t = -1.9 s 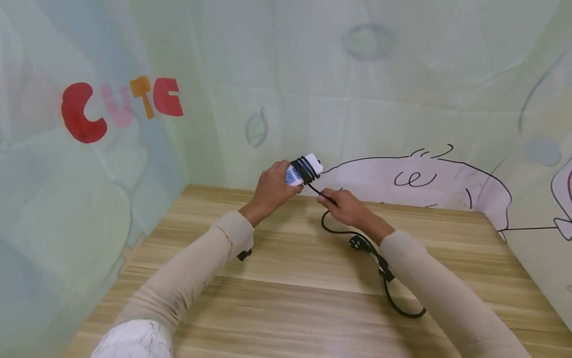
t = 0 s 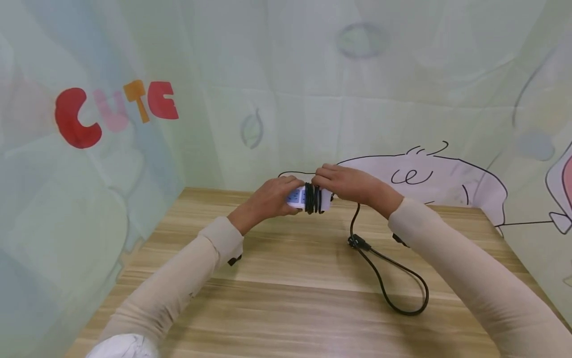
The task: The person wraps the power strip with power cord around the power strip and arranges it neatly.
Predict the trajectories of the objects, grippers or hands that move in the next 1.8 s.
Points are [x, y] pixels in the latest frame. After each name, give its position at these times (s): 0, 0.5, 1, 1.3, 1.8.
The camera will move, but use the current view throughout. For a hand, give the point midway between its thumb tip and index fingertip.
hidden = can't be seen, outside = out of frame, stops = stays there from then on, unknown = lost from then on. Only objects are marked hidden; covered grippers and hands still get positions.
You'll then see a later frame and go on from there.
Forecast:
white power strip with black cord: [307, 198] [309, 196] [314, 199] [318, 198] hidden
left hand: [291, 199] [294, 198] [298, 200] [303, 200] unknown

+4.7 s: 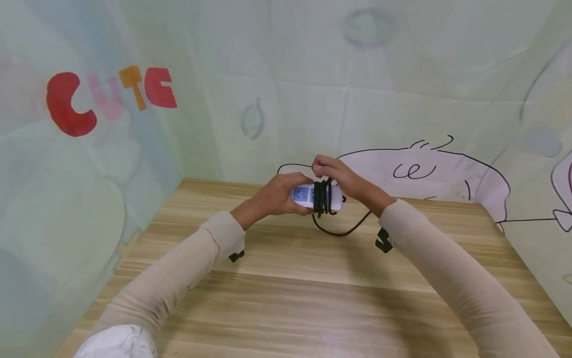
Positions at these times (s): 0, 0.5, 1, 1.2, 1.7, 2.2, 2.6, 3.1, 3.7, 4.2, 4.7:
white power strip with black cord: [316, 196] [318, 195] [321, 184] [321, 181] [318, 175] [311, 177] [305, 177] [300, 178] [298, 180] [292, 188] [297, 200]
left hand: [302, 199] [304, 198] [308, 189] [308, 187] [304, 182] [296, 181] [291, 182] [286, 183] [283, 186] [277, 193] [282, 202]
right hand: [305, 172] [316, 173] [322, 170] [320, 173] [311, 186] [300, 201] [300, 204] [304, 210] [303, 216] [305, 216] [310, 200]

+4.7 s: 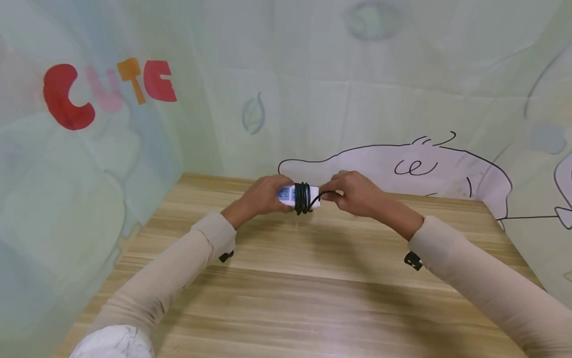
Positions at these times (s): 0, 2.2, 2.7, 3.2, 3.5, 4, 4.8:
white power strip with black cord: [298, 196] [319, 185] [313, 176] [311, 189] [316, 193] [318, 196] [322, 196]
left hand: [282, 199] [304, 189] [300, 182] [295, 191] [301, 196] [302, 200] [307, 199]

